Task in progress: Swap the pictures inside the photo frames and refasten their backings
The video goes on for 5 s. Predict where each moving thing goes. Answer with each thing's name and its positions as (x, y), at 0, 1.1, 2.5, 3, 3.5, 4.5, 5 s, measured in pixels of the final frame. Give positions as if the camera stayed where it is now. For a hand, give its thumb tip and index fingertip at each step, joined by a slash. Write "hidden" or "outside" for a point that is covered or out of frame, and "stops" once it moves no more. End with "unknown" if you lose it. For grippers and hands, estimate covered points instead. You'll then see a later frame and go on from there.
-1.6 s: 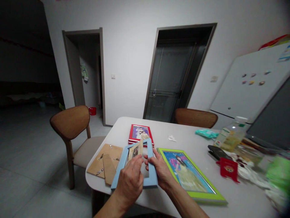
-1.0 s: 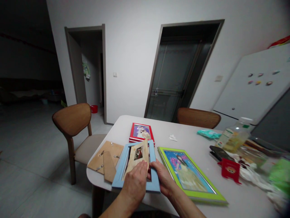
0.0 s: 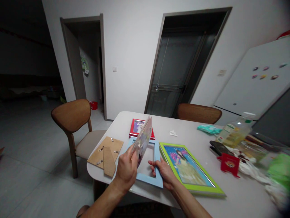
light blue photo frame: (142, 162) (125, 152) (125, 152) (134, 160) (141, 163) stops
pink portrait photo with cream paper insert: (143, 141) (147, 156) (165, 178) (156, 158) (144, 157) (141, 157) (144, 160)
left hand: (135, 152)/(138, 146) (135, 159)/(134, 153) (155, 184)/(161, 180) (131, 167)/(132, 160) (135, 171)/(133, 162) (136, 174)/(138, 173) (107, 166)/(110, 157)
right hand: (151, 161)/(153, 159) (156, 157)/(151, 151) (160, 159)/(149, 156) (160, 148)/(159, 145) (152, 151)/(150, 143) (139, 155)/(138, 152) (118, 157)/(119, 150)

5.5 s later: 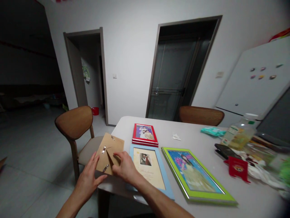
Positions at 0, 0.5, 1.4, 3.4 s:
light blue photo frame: (149, 170) (149, 170) (149, 170) (171, 164)
brown backing board with stand: (109, 154) (148, 166) (145, 164) (148, 159)
left hand: (103, 171)/(100, 155) (141, 185)/(140, 168) (144, 193)/(141, 176) (145, 185)/(140, 171)
right hand: (115, 167)/(114, 154) (158, 177)/(152, 170) (151, 181)/(145, 177) (135, 161)/(136, 160)

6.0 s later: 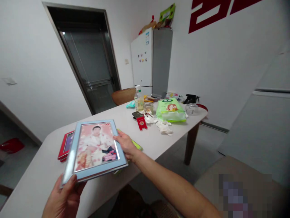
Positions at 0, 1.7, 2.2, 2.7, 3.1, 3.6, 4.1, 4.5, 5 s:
light blue photo frame: (95, 147) (121, 140) stops
pink portrait photo with cream paper insert: (96, 146) (121, 139) (116, 142) stops
red photo frame with purple picture: (68, 144) (68, 144) (68, 144) (67, 145) (57, 160) (50, 184) (69, 204) (68, 204) (59, 211)
right hand: (112, 137)/(111, 131) (130, 130)/(129, 129) (106, 136)/(105, 133) (68, 157)/(67, 153) (60, 173)/(56, 169) (62, 163)/(74, 149) (92, 184)/(90, 170) (89, 182)/(87, 181) outside

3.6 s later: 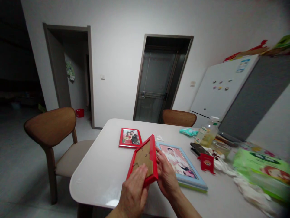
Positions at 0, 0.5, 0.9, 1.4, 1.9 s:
red photo frame with purple picture: (144, 162) (136, 184) (135, 184) stops
left hand: (144, 185)/(149, 169) outside/(155, 210) outside/(128, 201) outside/(128, 200) outside/(128, 193)
right hand: (157, 154)/(155, 146) (153, 184)/(149, 169) (149, 179)/(145, 176) (136, 200)/(129, 194) (124, 180)/(122, 175)

